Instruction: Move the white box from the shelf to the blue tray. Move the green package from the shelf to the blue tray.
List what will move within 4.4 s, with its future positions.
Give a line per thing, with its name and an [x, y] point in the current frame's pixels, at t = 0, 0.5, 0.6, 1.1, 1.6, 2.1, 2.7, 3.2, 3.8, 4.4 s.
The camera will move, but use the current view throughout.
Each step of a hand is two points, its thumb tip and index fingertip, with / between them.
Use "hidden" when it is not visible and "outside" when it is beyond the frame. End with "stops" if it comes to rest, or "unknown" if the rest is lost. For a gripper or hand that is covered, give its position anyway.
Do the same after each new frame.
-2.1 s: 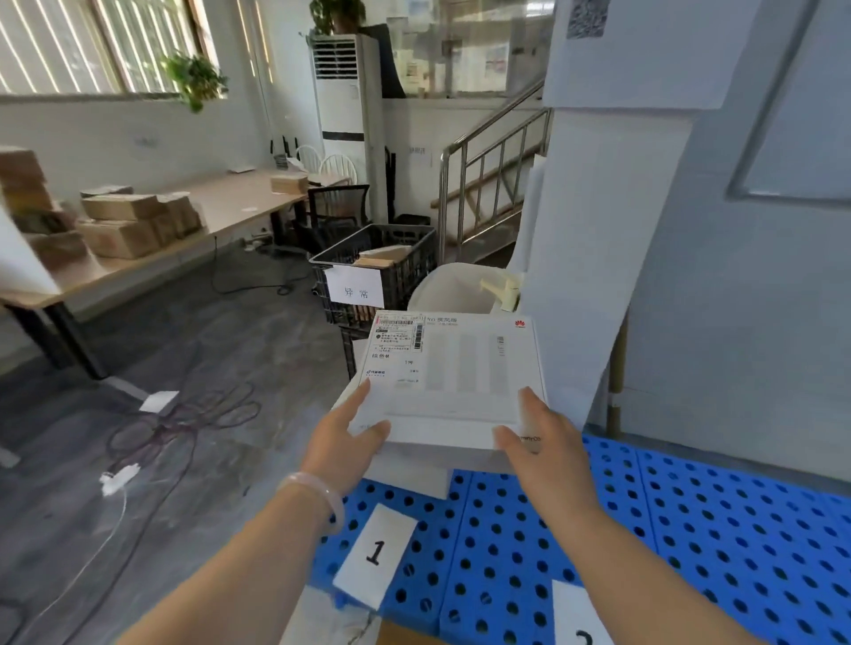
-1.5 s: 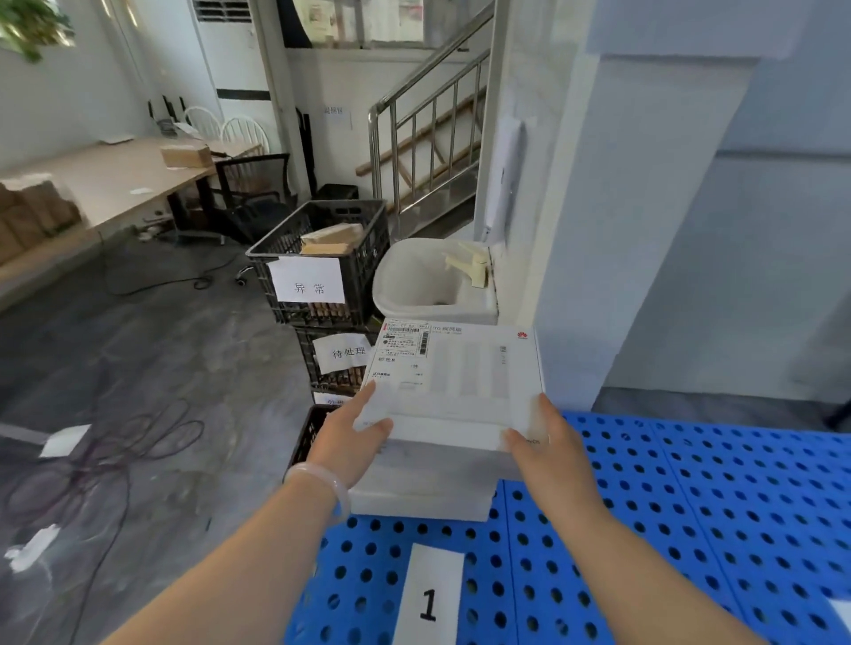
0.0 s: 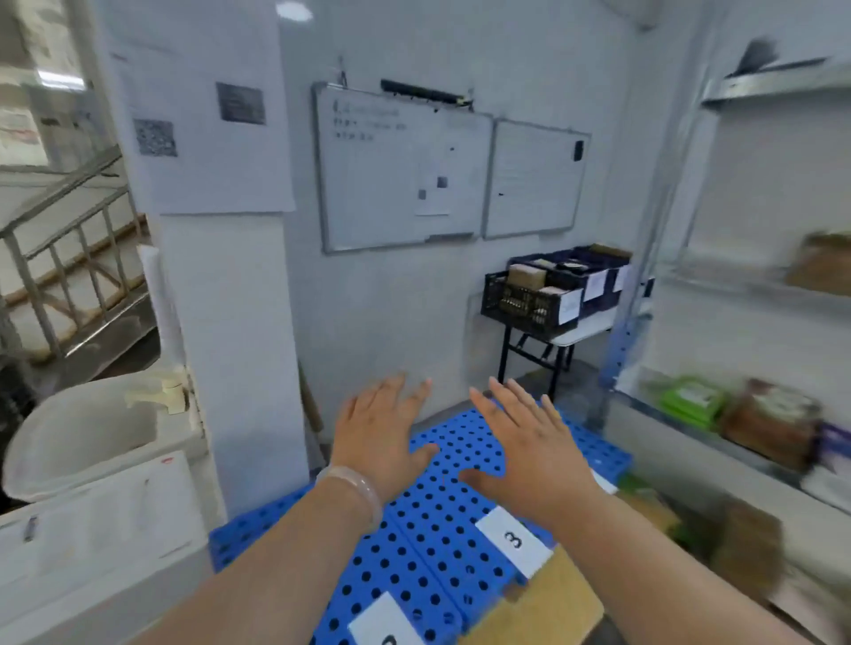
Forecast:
green package with white label: hidden outside outside outside outside outside outside outside [745, 309] [373, 501]
left hand: [439, 434]/[427, 365] outside outside outside outside outside outside outside [703, 350]/[704, 323] [368, 549]/[351, 519]
right hand: [456, 461]/[475, 377] outside outside outside outside outside outside outside [758, 347]/[763, 307] [406, 514]/[399, 475]

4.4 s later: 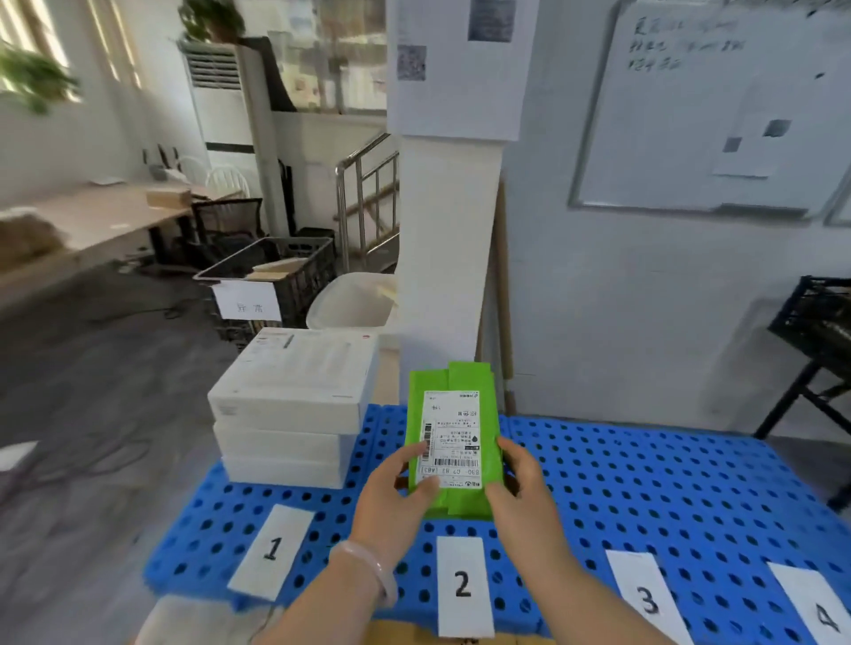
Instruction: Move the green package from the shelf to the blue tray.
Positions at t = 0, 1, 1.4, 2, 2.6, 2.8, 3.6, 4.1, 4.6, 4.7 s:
green package with white label: [452, 439] [406, 460] [399, 456] stops
left hand: [436, 477]/[432, 443] [397, 468]/[389, 442] [473, 476]/[477, 432] outside unknown
right hand: [483, 472]/[496, 434] [425, 462]/[438, 439] [463, 494]/[498, 450] outside unknown

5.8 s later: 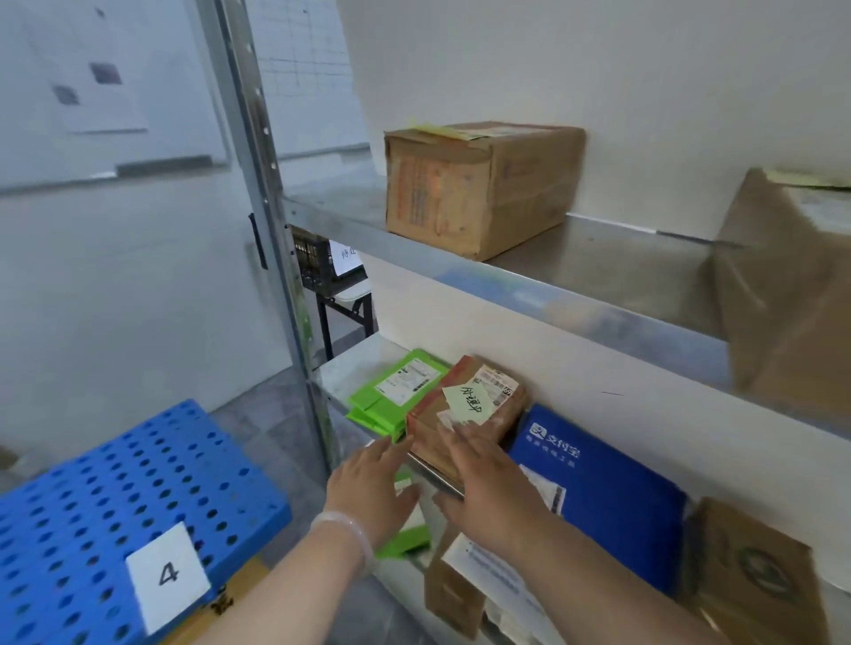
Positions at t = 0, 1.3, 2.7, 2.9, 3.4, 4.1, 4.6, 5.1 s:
green package with white label: [398, 391] [383, 390] outside outside outside outside hidden hidden
left hand: [419, 478]/[411, 429] [355, 414]/[359, 407] outside outside outside outside outside outside
right hand: [429, 487]/[437, 413] [372, 396]/[387, 359] outside outside outside outside outside outside

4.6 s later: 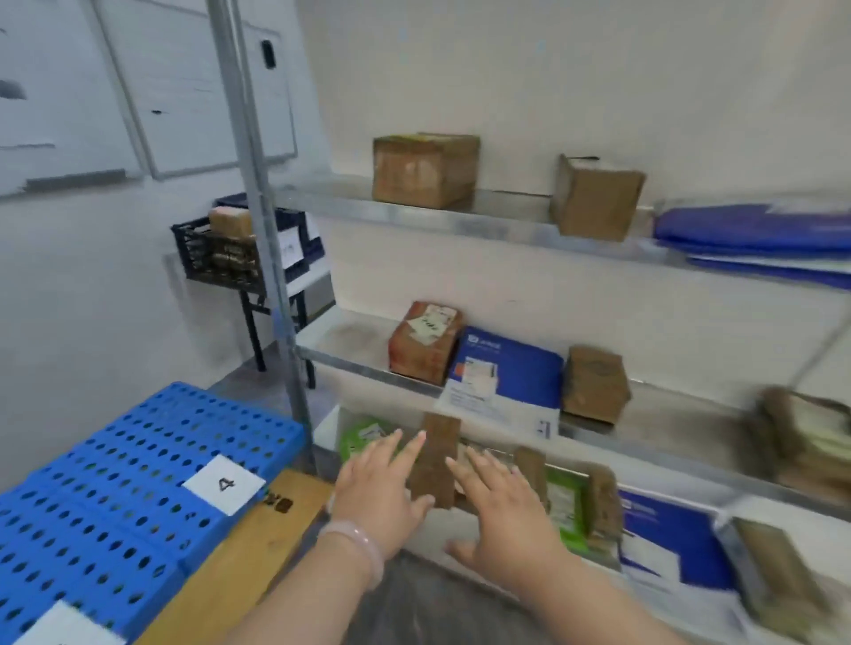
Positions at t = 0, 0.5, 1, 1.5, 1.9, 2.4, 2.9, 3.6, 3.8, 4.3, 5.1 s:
green package with white label: hidden outside outside outside outside outside outside outside outside [611, 502] outside
left hand: [436, 489]/[422, 422] [739, 504]/[727, 441] outside outside outside outside outside outside outside [654, 573]/[590, 507] outside
right hand: [442, 534]/[448, 444] [736, 543]/[762, 475] outside outside outside outside outside outside outside [678, 569]/[667, 504] outside

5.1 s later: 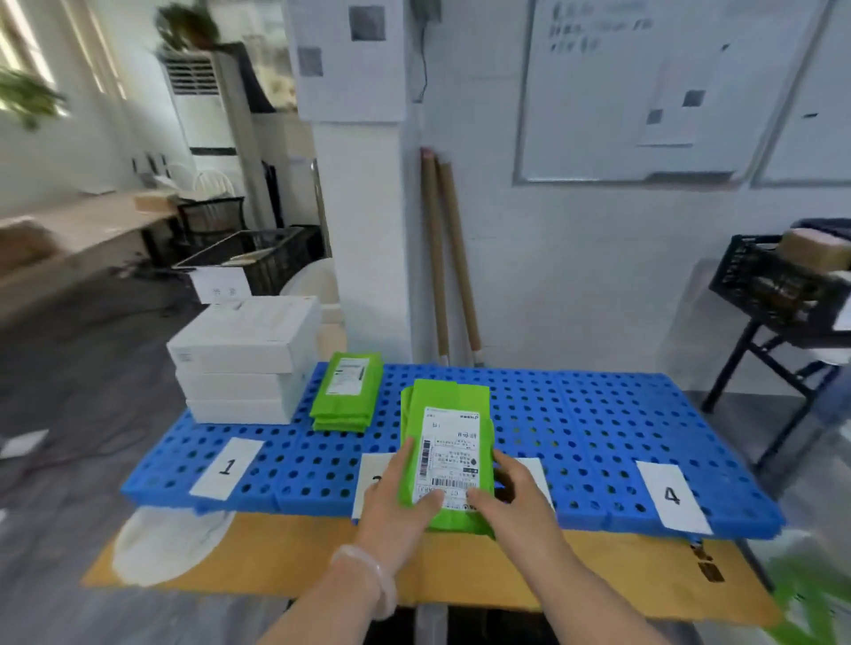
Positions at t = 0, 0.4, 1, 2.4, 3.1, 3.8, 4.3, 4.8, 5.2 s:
green package with white label: [448, 452] [377, 381] [339, 363] hidden hidden hidden hidden hidden hidden
green package with white label: [811, 605] [811, 605] [811, 605] [811, 605] [811, 605] [822, 613] [820, 617] [831, 610] outside
left hand: [444, 488]/[414, 430] [372, 405]/[351, 369] [333, 384]/[328, 360] outside outside [807, 608]/[784, 573] [795, 611]/[778, 575] [812, 608]/[790, 581] [834, 601]/[832, 570]
right hand: [469, 485]/[487, 444] [393, 403]/[412, 368] [345, 379]/[367, 361] outside outside [850, 644]/outside [829, 640]/[849, 641] [839, 620]/[850, 627] outside

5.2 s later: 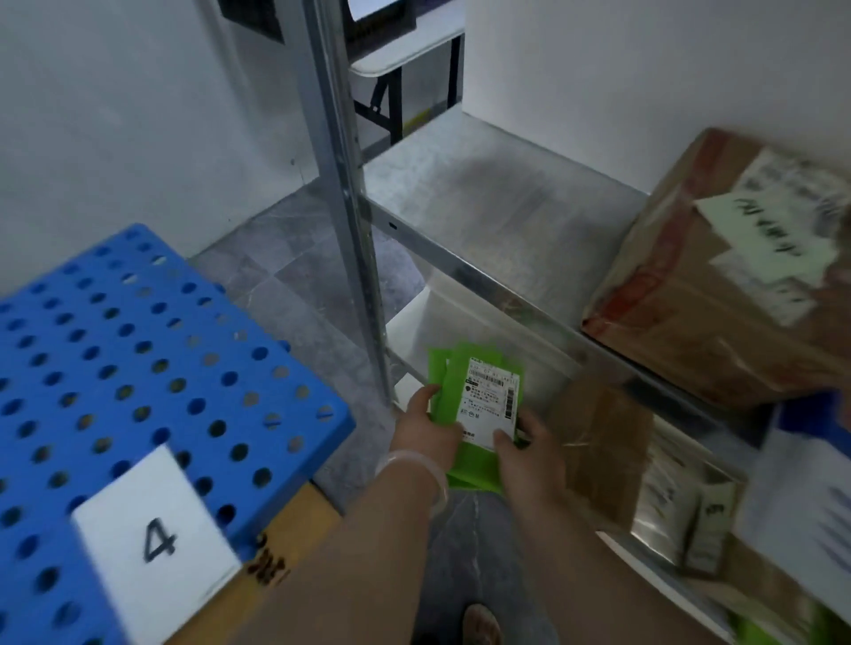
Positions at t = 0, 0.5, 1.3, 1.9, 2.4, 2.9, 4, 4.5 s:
green package with white label: [476, 412] [506, 626] hidden hidden hidden hidden hidden hidden
left hand: [453, 425]/[442, 383] outside/[438, 556] unknown
right hand: [497, 432]/[504, 405] outside/[552, 582] unknown

